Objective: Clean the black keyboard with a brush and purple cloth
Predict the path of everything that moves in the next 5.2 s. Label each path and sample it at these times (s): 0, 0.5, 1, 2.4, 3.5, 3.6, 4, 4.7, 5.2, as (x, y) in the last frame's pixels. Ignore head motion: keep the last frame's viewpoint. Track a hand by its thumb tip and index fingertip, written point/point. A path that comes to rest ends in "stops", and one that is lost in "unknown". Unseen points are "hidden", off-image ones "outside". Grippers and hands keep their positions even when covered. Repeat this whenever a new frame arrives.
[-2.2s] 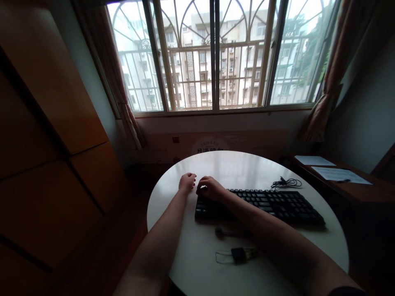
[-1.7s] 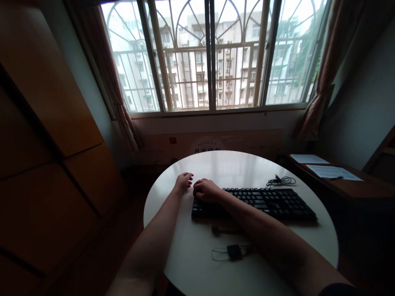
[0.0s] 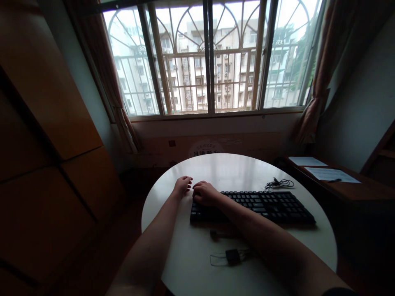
purple cloth: hidden hidden hidden (220, 211) hidden hidden (199, 196) stops
right hand: (196, 197)/(192, 197) (197, 195)/(194, 196) (196, 197)/(191, 198) (201, 195)/(200, 196) stops

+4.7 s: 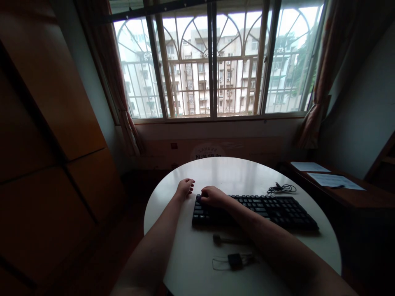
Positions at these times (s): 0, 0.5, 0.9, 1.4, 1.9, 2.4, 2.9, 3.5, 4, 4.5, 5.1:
purple cloth: (201, 199) (201, 199) (201, 199) (201, 198) (202, 198) (203, 200) (204, 199) (219, 206) (241, 180) (226, 205) (235, 186)
left hand: (194, 181)/(195, 183) (195, 181)/(195, 183) (196, 180)/(195, 183) (196, 180)/(195, 183) (195, 181)/(195, 183) (197, 181)/(196, 184) (197, 183)/(197, 185) (200, 189)/(201, 190) (200, 190)/(201, 191) (201, 191)/(202, 192) (204, 195)/(203, 197)
right hand: (201, 199)/(202, 200) (202, 200)/(200, 200) (200, 199)/(202, 200) (202, 200)/(200, 199) (201, 199)/(201, 199) (203, 199)/(202, 198) (205, 198)/(203, 194) (209, 192)/(208, 189) (238, 163)/(236, 161) (213, 195)/(209, 192) (223, 170)/(224, 168)

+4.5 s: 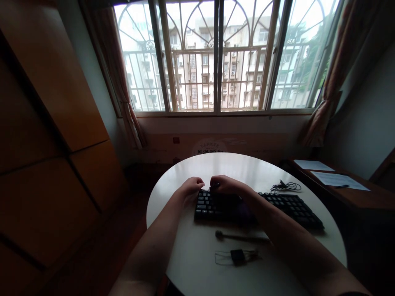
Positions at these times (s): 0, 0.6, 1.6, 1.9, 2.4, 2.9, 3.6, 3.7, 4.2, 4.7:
purple cloth: (228, 200) (239, 181) (231, 187) (232, 187) (230, 187) (210, 191) stops
right hand: (216, 190)/(212, 187) (227, 165)/(228, 163) (212, 191)/(210, 194) (213, 192)/(210, 195) (212, 195)/(206, 194) (213, 196)/(209, 197) (213, 195)/(207, 193) stops

